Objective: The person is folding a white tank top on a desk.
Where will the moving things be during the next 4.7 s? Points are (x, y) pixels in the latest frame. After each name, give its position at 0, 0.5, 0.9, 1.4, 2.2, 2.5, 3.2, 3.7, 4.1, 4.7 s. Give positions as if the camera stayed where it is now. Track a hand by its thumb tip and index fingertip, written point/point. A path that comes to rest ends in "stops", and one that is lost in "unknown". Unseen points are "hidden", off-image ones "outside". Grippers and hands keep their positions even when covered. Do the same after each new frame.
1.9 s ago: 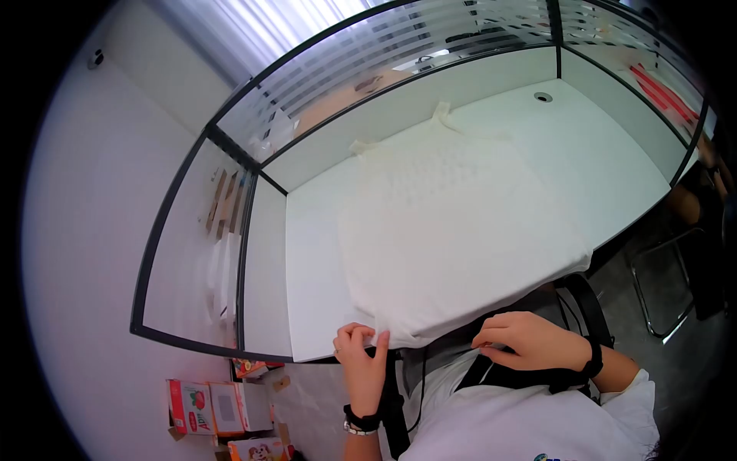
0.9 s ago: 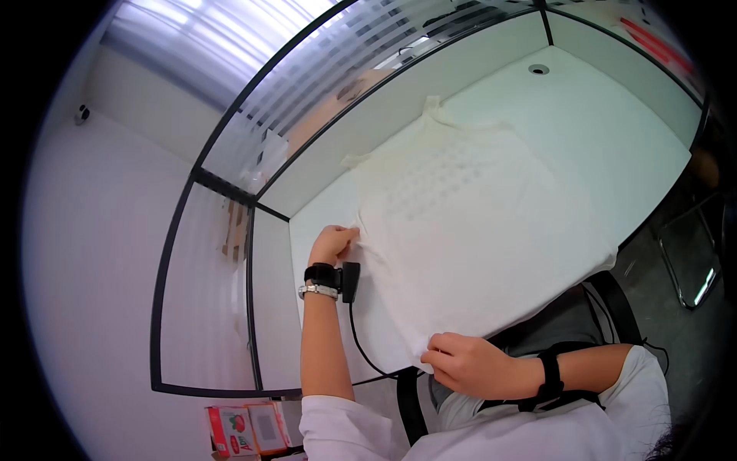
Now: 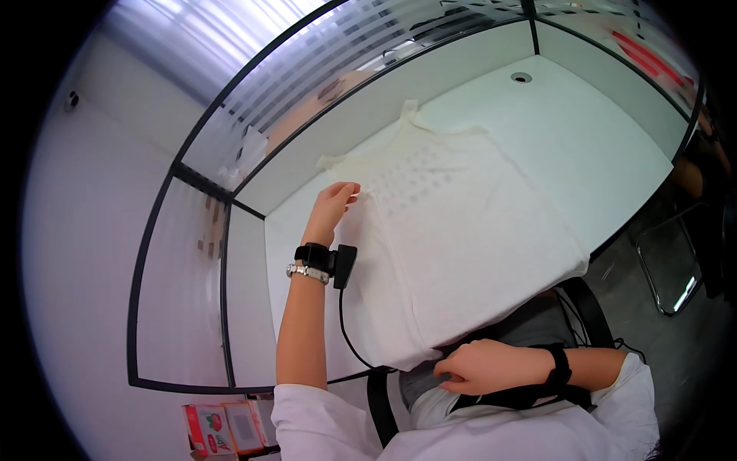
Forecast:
white tank top with black lettering: (454, 239) (439, 237) (443, 229) (452, 235) (443, 202) (439, 202) (440, 224) (428, 238) (419, 240) (425, 251)
left hand: (351, 181)/(361, 186) (376, 387)/(386, 379) (408, 368)/(408, 357) (415, 407)/(412, 407) (496, 133)/(477, 123) (485, 123)/(475, 112) (438, 163)/(430, 149) (426, 323)/(423, 315) (421, 366)/(415, 346) (411, 369)/(412, 362)
right hand: (446, 383)/(444, 377) (536, 332)/(536, 317) (578, 282)/(581, 260) (578, 284)/(586, 278) (556, 298)/(550, 281) (554, 304)/(547, 283) (535, 327)/(517, 306) (552, 306)/(557, 292) (541, 304)/(547, 290) (545, 310)/(548, 308)

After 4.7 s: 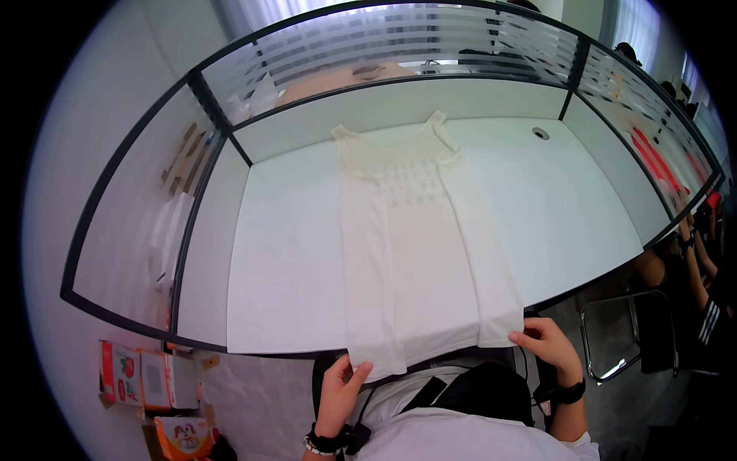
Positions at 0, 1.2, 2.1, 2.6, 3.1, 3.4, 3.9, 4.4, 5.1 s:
white tank top with black lettering: (421, 248) (423, 248) (431, 258) (431, 245) (417, 216) (413, 216) (418, 216) (424, 261) (413, 236)
left hand: (370, 361)/(370, 355) (373, 369)/(375, 359) (352, 391)/(358, 381) (331, 335)/(337, 324) (346, 240)/(342, 218) (347, 253)/(348, 232) (350, 306)/(360, 284) (343, 359)/(349, 348) (312, 202)/(310, 205)
right hand: (510, 336)/(511, 335) (507, 338)/(508, 333) (541, 354)/(537, 344) (544, 281)/(542, 274) (501, 229)/(500, 207) (500, 280)/(493, 253) (512, 280)/(505, 269) (532, 317)/(522, 310) (496, 169)/(479, 160)

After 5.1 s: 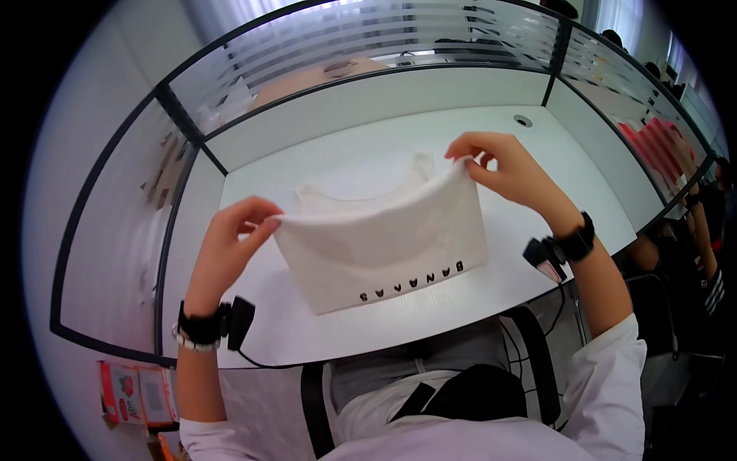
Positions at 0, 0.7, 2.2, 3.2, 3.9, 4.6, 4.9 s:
white tank top with black lettering: (386, 242) (379, 209) (370, 209) (418, 265) (412, 261) (424, 327) (458, 391)
left hand: (276, 214)/(276, 216) (303, 182)/(298, 183) (326, 265)/(325, 237) (364, 271)/(367, 251) (383, 346)/(365, 293) (352, 377)/(352, 360) (300, 365)/(293, 351)
right hand: (473, 162)/(454, 154) (434, 155)/(432, 146) (438, 227)/(425, 204) (438, 376)/(435, 367) (482, 322)/(483, 275) (527, 309)/(514, 307) (563, 299)/(555, 284)

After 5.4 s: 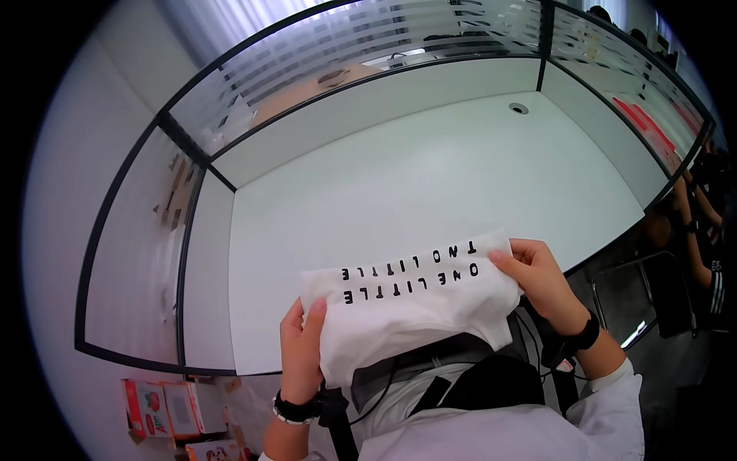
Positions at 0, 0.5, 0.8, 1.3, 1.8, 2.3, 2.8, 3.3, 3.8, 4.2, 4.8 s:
white tank top with black lettering: (412, 300) (436, 327) (431, 316) (428, 316) (466, 327) (467, 333) (427, 218) (429, 216) (434, 228) stops
left hand: (323, 299)/(335, 288) (421, 333)/(409, 289) (431, 331)/(420, 289) (464, 352)/(436, 300) (422, 357)/(417, 323) (448, 369)/(444, 327) (354, 183)/(347, 169) (393, 228)/(399, 223) (366, 201)/(370, 193) (365, 195)/(373, 196) (366, 203)/(376, 204)
right hand: (493, 252)/(479, 254) (448, 311)/(444, 300) (444, 316)/(443, 309) (448, 325)/(465, 325) (498, 292)/(491, 293) (506, 308)/(497, 299) (447, 126)/(450, 95) (463, 151)/(456, 154) (451, 178)/(452, 183) (439, 183)/(434, 175) (440, 181)/(440, 182)

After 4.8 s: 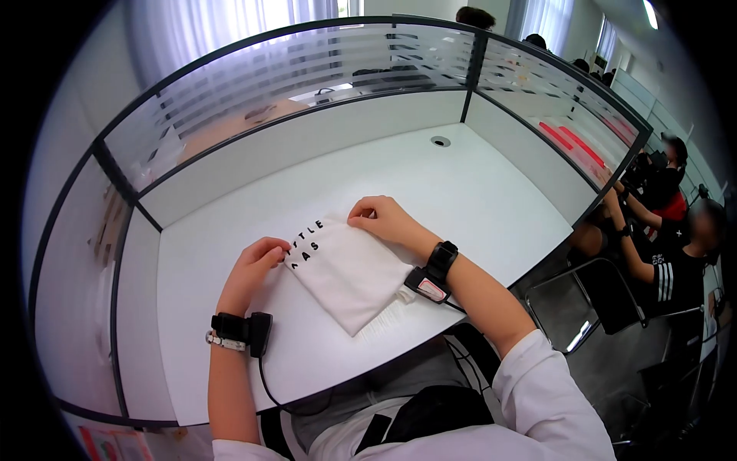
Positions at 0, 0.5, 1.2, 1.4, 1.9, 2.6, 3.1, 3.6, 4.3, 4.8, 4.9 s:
white tank top with black lettering: (349, 271) (348, 267) (349, 267) (341, 271) (343, 270) (343, 269) (346, 264) (332, 266) (324, 259) (325, 255) (329, 254)
left hand: (279, 247)/(290, 248) (278, 251)/(286, 251) (268, 249)/(270, 239) (268, 253)/(273, 242) (272, 252)/(278, 248) (279, 263)/(281, 278) (307, 273)/(310, 279) (301, 262)/(293, 260) (291, 262)/(286, 247) (276, 239)/(299, 237) (281, 240)/(304, 241)
right hand: (353, 222)/(354, 222) (371, 179)/(371, 187) (397, 173)/(403, 149) (381, 184)/(372, 182) (348, 235)/(333, 226) (356, 228)/(364, 220) (350, 240)/(359, 232) (343, 234)/(328, 211) (347, 237)/(343, 217) (339, 219)/(343, 217) (338, 221)/(337, 213)

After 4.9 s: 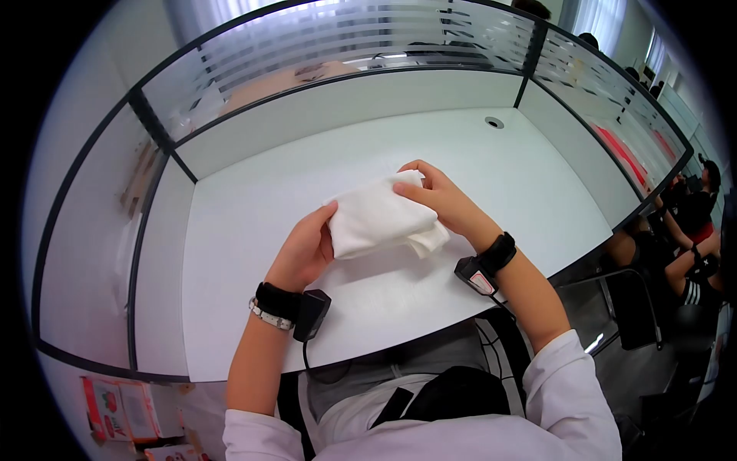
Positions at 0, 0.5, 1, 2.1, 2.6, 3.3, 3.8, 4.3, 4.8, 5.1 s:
white tank top with black lettering: (382, 217) (382, 211) (380, 202) (384, 213) (386, 204) (380, 208) (376, 203) (386, 215) (380, 212) (376, 212)
left hand: (332, 197)/(355, 201) (361, 208)/(362, 198) (349, 196)/(356, 195) (344, 196)/(348, 202) (329, 183)/(362, 187) (367, 197)/(367, 195) (350, 189)/(354, 189) (373, 200)/(373, 203) (356, 188)/(361, 190) (343, 181)/(352, 191)
right hand: (396, 184)/(394, 176) (401, 198)/(387, 181) (399, 181)/(390, 171) (401, 186)/(392, 176) (407, 180)/(392, 177) (395, 178)/(389, 171) (396, 175)/(403, 178) (398, 175)/(395, 178) (398, 166)/(403, 169) (397, 168)/(393, 182)

